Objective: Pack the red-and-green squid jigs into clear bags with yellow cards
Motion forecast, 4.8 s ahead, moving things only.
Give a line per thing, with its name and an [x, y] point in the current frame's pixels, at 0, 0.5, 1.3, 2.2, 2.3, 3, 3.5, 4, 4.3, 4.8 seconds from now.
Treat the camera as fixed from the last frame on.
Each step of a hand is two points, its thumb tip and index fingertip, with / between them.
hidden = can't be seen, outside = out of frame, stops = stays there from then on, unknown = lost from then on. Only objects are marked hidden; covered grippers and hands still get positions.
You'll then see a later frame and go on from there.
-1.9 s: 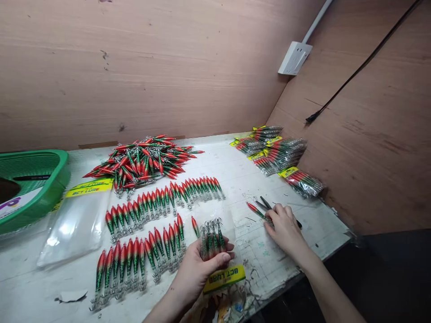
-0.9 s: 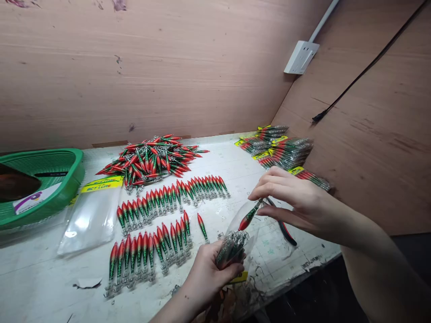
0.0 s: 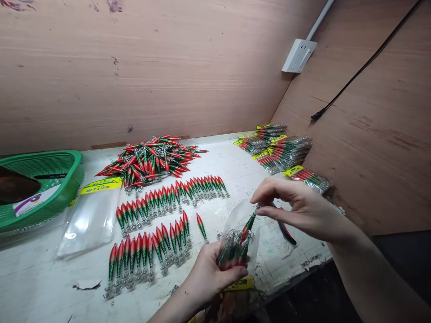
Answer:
clear bag with yellow card: [236, 249] [239, 252] [236, 250] [235, 252] [235, 252] [238, 253] [243, 267] [239, 257] stops
red-and-green squid jig: [249, 225] [250, 234] [247, 248] [246, 247] [246, 250] [250, 256] [256, 269] [251, 256] stops
left hand: [253, 273]/[247, 262] [255, 275]/[248, 267] [252, 269]/[246, 269] [252, 267]/[242, 261] [253, 267]/[241, 262] [252, 262]/[245, 259] [254, 273]/[253, 269] [260, 279]/[250, 261] [261, 281]/[251, 263] [256, 270]/[250, 262]
right hand: [259, 212]/[257, 204] [255, 215]/[252, 216] [252, 220]/[246, 221] [256, 235]/[257, 241] [255, 233]/[257, 240] [252, 227]/[254, 232] [259, 236]/[261, 237] [254, 235]/[255, 228] [254, 236]/[254, 227] [256, 234]/[258, 238]

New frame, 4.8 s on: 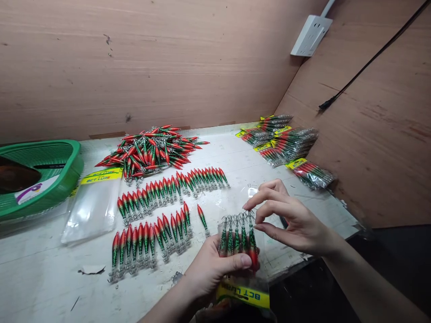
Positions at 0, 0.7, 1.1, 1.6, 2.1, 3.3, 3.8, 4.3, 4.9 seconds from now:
clear bag with yellow card: [240, 249] [241, 248] [245, 252] [249, 256] [248, 257] [252, 231] [263, 225] [255, 226] [242, 214]
red-and-green squid jig: [253, 248] [253, 253] [259, 258] [263, 269] [262, 267] [258, 238] hidden hidden hidden
left hand: [257, 260]/[251, 252] [256, 258]/[249, 249] [255, 260]/[249, 249] [258, 261]/[253, 249] [257, 259]/[252, 243] [269, 240]/[256, 229] [260, 218]/[259, 202] [253, 253]/[254, 221] [247, 239]/[253, 224]
right hand: [258, 225]/[260, 229] [260, 231]/[265, 234] [265, 230]/[265, 231] [270, 229]/[274, 235] [270, 233]/[275, 239] [282, 226]/[283, 230] [281, 235]/[278, 233] [272, 265]/[264, 259] [259, 237]/[254, 238]

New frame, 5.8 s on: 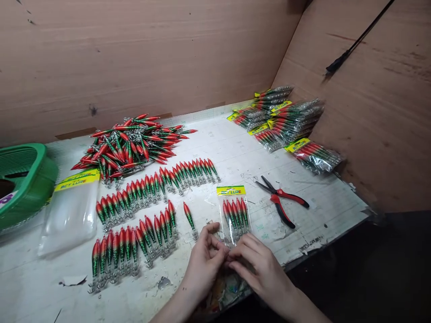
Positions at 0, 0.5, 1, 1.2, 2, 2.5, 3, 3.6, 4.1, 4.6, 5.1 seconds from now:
clear bag with yellow card: [235, 218] [237, 221] [238, 222] [237, 221] [239, 224] [240, 221] [239, 222] [239, 222] [240, 217] [291, 144] [264, 137]
left hand: [231, 245]/[219, 227] [230, 248]/[218, 225] [219, 244]/[218, 227] [215, 252]/[229, 243] [224, 265]/[237, 270] [223, 244]/[230, 251] [226, 239]/[231, 246] [224, 234]/[227, 243] [232, 228]/[225, 234] unknown
right hand: [234, 260]/[231, 265] [234, 263]/[233, 270] [263, 258]/[257, 262] [271, 257]/[258, 248] [260, 267]/[248, 265] [262, 251]/[255, 254] [259, 239]/[256, 245] [254, 233]/[254, 243] [248, 231]/[252, 237] [302, 141]/[304, 144] [252, 146]/[253, 140]

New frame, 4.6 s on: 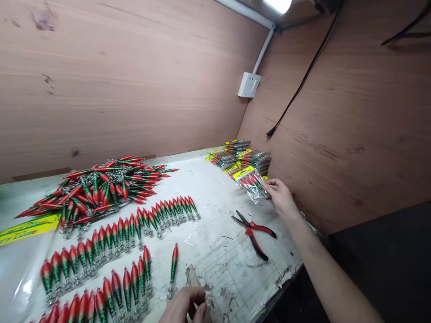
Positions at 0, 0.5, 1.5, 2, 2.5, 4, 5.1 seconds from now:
clear bag with yellow card: [253, 183] [235, 177] [216, 188] stops
red-and-green squid jig: [174, 264] [174, 264] [168, 266] outside outside [118, 295] [97, 306]
clear bag with yellow card: [19, 265] [19, 265] outside [64, 273] [65, 278] [68, 319] [87, 313]
right hand: [260, 180]/[262, 182] [226, 183]/[227, 178] [166, 301]/[161, 290] outside outside [149, 297]/[135, 300] [140, 296]/[129, 290]

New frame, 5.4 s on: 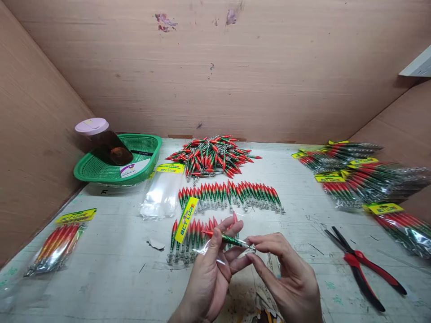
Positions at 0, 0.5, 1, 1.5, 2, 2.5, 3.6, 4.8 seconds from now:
red-and-green squid jig: [230, 240] [228, 236] [229, 240] [223, 241] [216, 242] [217, 246] [211, 254] [206, 244]
clear bag with yellow card: [214, 235] [219, 235] [215, 239] [219, 242] [216, 240] [217, 238] [211, 242] [212, 234]
red-and-green squid jig: [236, 223] [236, 223] [236, 223] [236, 223] [236, 223] [236, 223] [236, 223] [238, 262]
left hand: [220, 227]/[231, 220] [221, 226]/[236, 221] [227, 230]/[235, 227] [238, 241]/[245, 236] [230, 238]/[231, 225] [222, 233]/[233, 226] [204, 231]/[210, 222] [205, 220]/[214, 213]
right hand: [256, 256]/[256, 250] [255, 255]/[253, 252] [248, 258]/[249, 244] [249, 265]/[259, 268] [252, 259]/[248, 247] [244, 260]/[236, 249] [256, 244]/[255, 226] [255, 294]/[242, 289]

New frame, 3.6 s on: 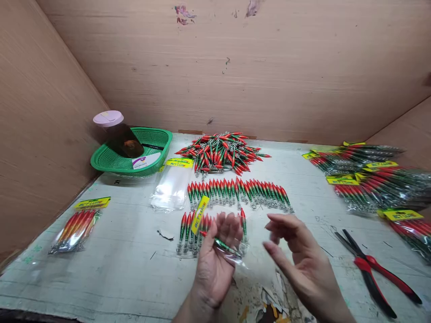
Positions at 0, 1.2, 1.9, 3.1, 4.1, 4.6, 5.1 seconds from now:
red-and-green squid jig: [222, 246] [217, 237] [221, 239] [213, 237] [216, 241] [198, 235] [211, 237]
clear bag with yellow card: [221, 235] [223, 228] [226, 232] [222, 234] [225, 240] [204, 233] [217, 232]
red-and-green squid jig: [244, 223] [249, 255] [229, 233] [219, 232] [222, 238] [203, 231] [217, 233]
red-and-green squid jig: hidden [245, 230] hidden hidden [227, 234] [208, 226] [221, 229]
red-and-green squid jig: hidden hidden hidden hidden hidden [242, 225] [251, 258]
left hand: [214, 225]/[221, 215] [216, 213]/[225, 207] [224, 219]/[233, 214] [216, 216]/[221, 210] [217, 220]/[220, 214] [202, 216]/[204, 208] [218, 218]/[221, 212]
right hand: [268, 239]/[267, 222] [266, 286]/[255, 280] [264, 271]/[245, 258] unknown

